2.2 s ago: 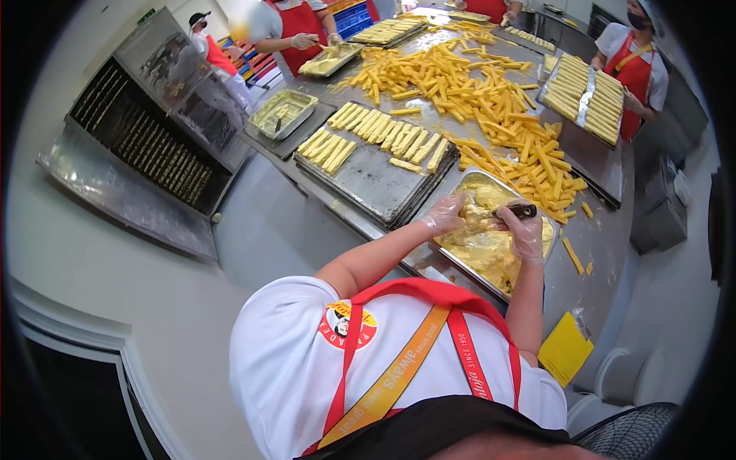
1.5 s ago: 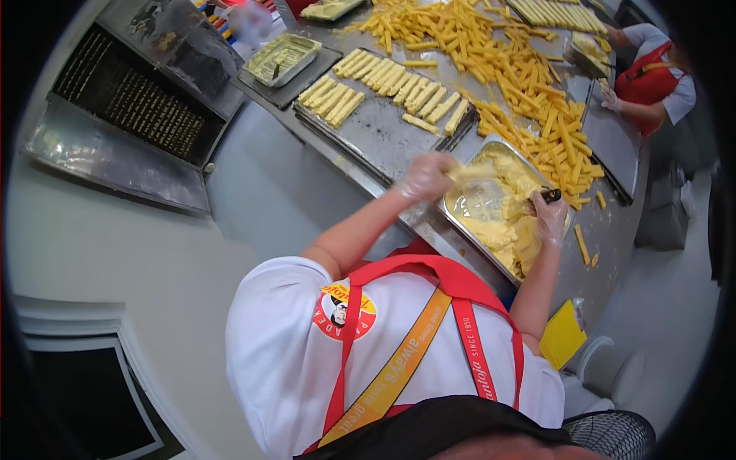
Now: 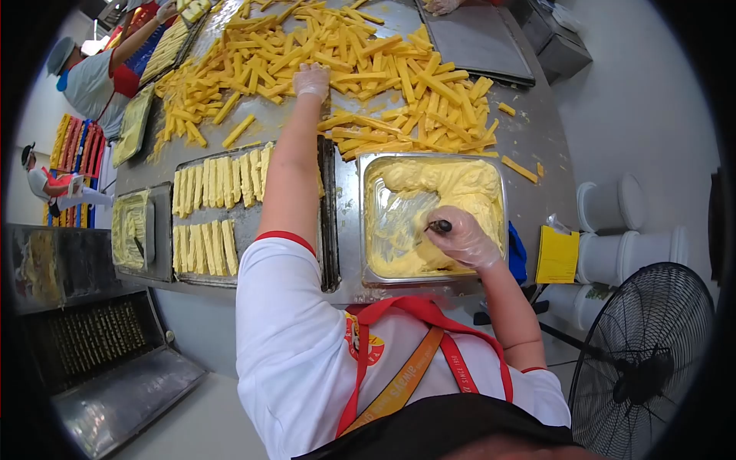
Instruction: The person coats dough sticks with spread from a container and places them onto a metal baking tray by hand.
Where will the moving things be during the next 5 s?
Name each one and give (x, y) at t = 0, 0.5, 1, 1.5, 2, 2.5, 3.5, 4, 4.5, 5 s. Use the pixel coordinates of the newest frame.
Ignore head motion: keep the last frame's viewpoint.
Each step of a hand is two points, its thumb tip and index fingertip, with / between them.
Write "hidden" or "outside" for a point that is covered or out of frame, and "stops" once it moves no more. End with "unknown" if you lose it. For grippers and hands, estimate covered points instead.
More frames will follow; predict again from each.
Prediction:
black-handled spreader: (437, 228) (466, 185) (456, 211) (481, 191) (473, 190) (468, 189) (458, 187) (455, 188) (440, 223) (452, 188)
yellow dough stick: hidden (327, 79) (404, 197) (411, 205) (407, 206) (410, 204) (238, 245) stops
left hand: (323, 80)/(323, 74) (322, 87)/(328, 77) (401, 206)/(404, 187) (393, 219)/(392, 184) (391, 222)/(384, 192) (392, 229)/(397, 211) (243, 272)/(235, 272) (318, 167)/(307, 146) (323, 83)/(325, 79) (309, 90)/(317, 73)
right hand: (434, 223)/(438, 214) (449, 197)/(451, 193) (456, 210)/(457, 201) (468, 193)/(466, 193) (461, 192)/(461, 191) (456, 194)/(456, 193) (445, 194)/(449, 196) (449, 192)/(452, 188) (437, 221)/(439, 210) (440, 200)/(441, 196)

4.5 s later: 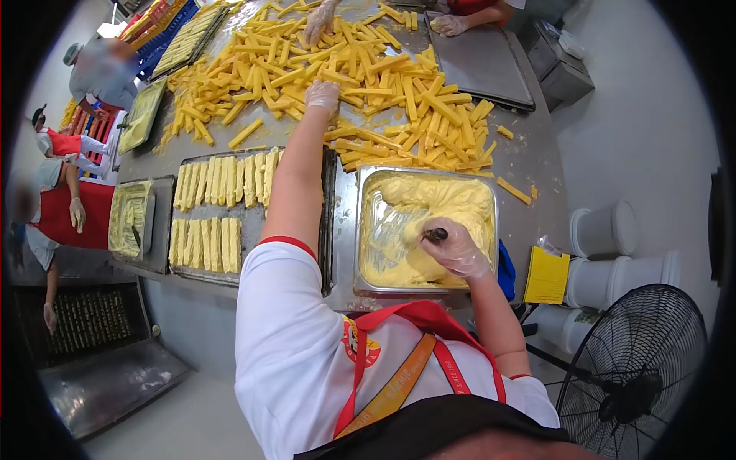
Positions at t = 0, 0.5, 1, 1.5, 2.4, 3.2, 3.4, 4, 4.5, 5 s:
black-handled spreader: (432, 236) (446, 204) (463, 201) (468, 213) (461, 202) (445, 198) (405, 247) (453, 206) (450, 213) (442, 234)
yellow dough stick: hidden (324, 83) (378, 198) (397, 219) (401, 216) (243, 244) (244, 243) (236, 244) stops
yellow dough stick: hidden hidden hidden hidden hidden hidden hidden hidden (304, 100) (392, 222)
left hand: (331, 95)/(333, 91) (317, 100)/(326, 84) (384, 202)/(385, 189) (388, 229)/(383, 204) (385, 231)/(379, 222) (248, 275)/(239, 272) (247, 268)/(233, 264) (293, 121)/(293, 112) (309, 107)/(308, 93) (375, 230)/(374, 214)
right hand: (430, 234)/(432, 224) (433, 214)/(435, 211) (453, 205)/(458, 202) (452, 213)/(453, 214) (447, 205)/(450, 205) (432, 205)/(438, 204) (403, 245)/(405, 236) (434, 213)/(438, 211) (440, 213)/(446, 210) (436, 237)/(441, 236)

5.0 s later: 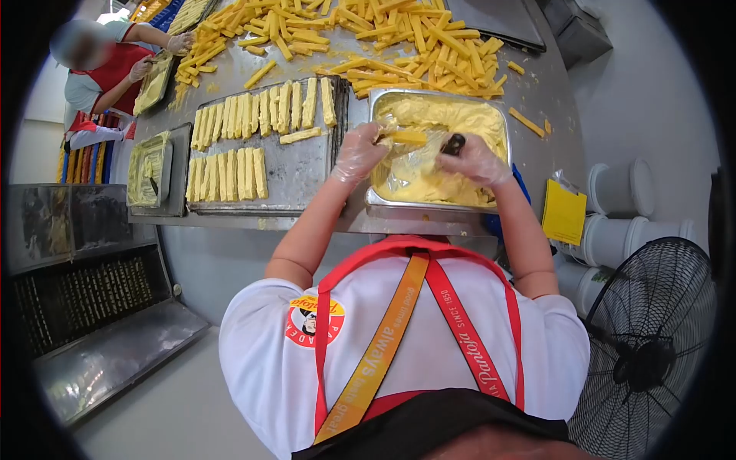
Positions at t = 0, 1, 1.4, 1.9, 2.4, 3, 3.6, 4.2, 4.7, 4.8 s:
black-handled spreader: (452, 146) (466, 127) (468, 125) (438, 153) (430, 144) (468, 118) (462, 132) (465, 126) (456, 123) (461, 113)
yellow dough stick: (403, 137) (410, 145) (302, 154) (269, 176) stops
yellow dough stick: hidden hidden hidden hidden hidden (284, 48) (362, 95) (407, 137) stops
left hand: (385, 142)/(384, 127) (394, 157)/(387, 150) (304, 181)/(296, 173) (271, 203)/(255, 198) (272, 91)/(264, 76) (287, 58)/(287, 57) (336, 111)/(335, 97) (394, 155)/(384, 133) (395, 157)/(382, 137) (395, 159)/(381, 138)
right hand: (446, 149)/(451, 150) (454, 128)/(455, 130) (456, 127)/(460, 132) (431, 152)/(435, 146) (427, 146)/(429, 142) (453, 120)/(459, 117) (448, 140)/(453, 139) (452, 125)/(457, 125) (443, 123)/(446, 119) (445, 116)/(450, 114)

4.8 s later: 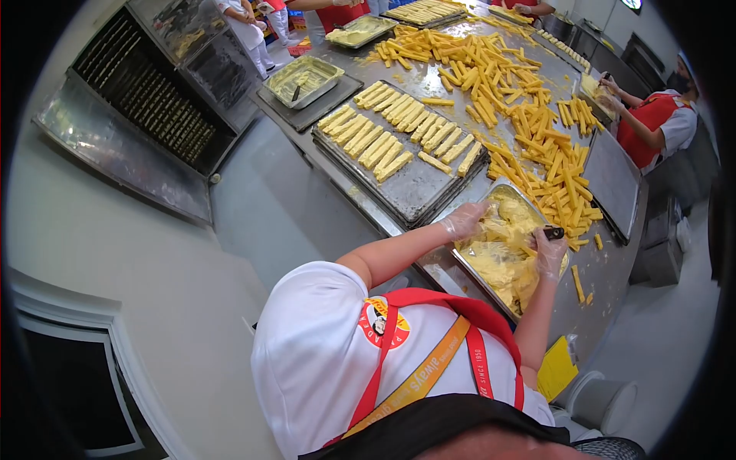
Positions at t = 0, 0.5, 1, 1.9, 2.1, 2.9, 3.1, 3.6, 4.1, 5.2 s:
black-handled spreader: (547, 233) (542, 234) (546, 242) (516, 237) (546, 240) (556, 240) (530, 249) (550, 245) (548, 241) (551, 234)
yellow dough stick: (498, 225) (498, 229) (429, 178) (406, 170) stops
yellow dough stick: hidden hidden hidden hidden (485, 133) (510, 156) (506, 225) (503, 231) (502, 231) (421, 172)
left hand: (484, 229)/(487, 208) (480, 228)/(481, 213) (420, 198)/(416, 191) (476, 123)/(483, 115) (490, 125)/(492, 126) (504, 163)/(511, 151) (491, 218)/(499, 207) (489, 229)/(497, 212) (486, 233)/(491, 219) (408, 172)/(407, 155)
right hand: (537, 227)/(540, 229) (534, 229)/(538, 231) (537, 236)/(539, 239) (514, 236)/(517, 234) (539, 235)/(544, 234) (546, 236)/(549, 238) (523, 251)/(525, 252) (539, 238)/(540, 241) (539, 236)/(537, 242) (534, 234)/(535, 237)

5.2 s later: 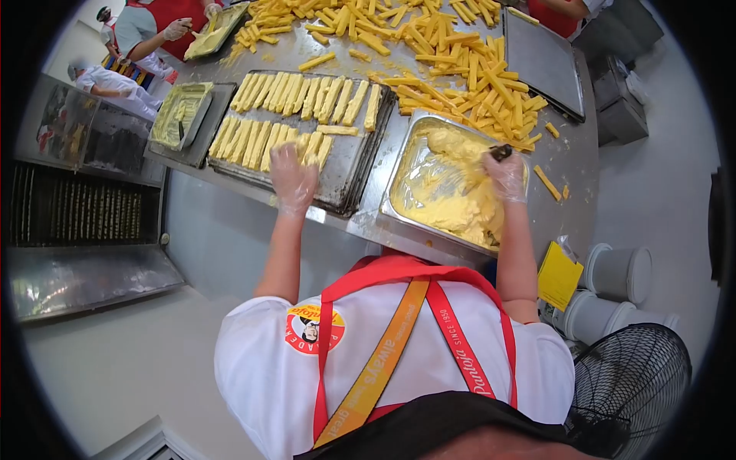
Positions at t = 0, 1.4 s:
black-handled spreader: (497, 153) (474, 185)
left hand: (309, 163)/(298, 146) (411, 139)/(420, 120)
right hand: (477, 159)/(480, 162) (469, 185)/(474, 183)

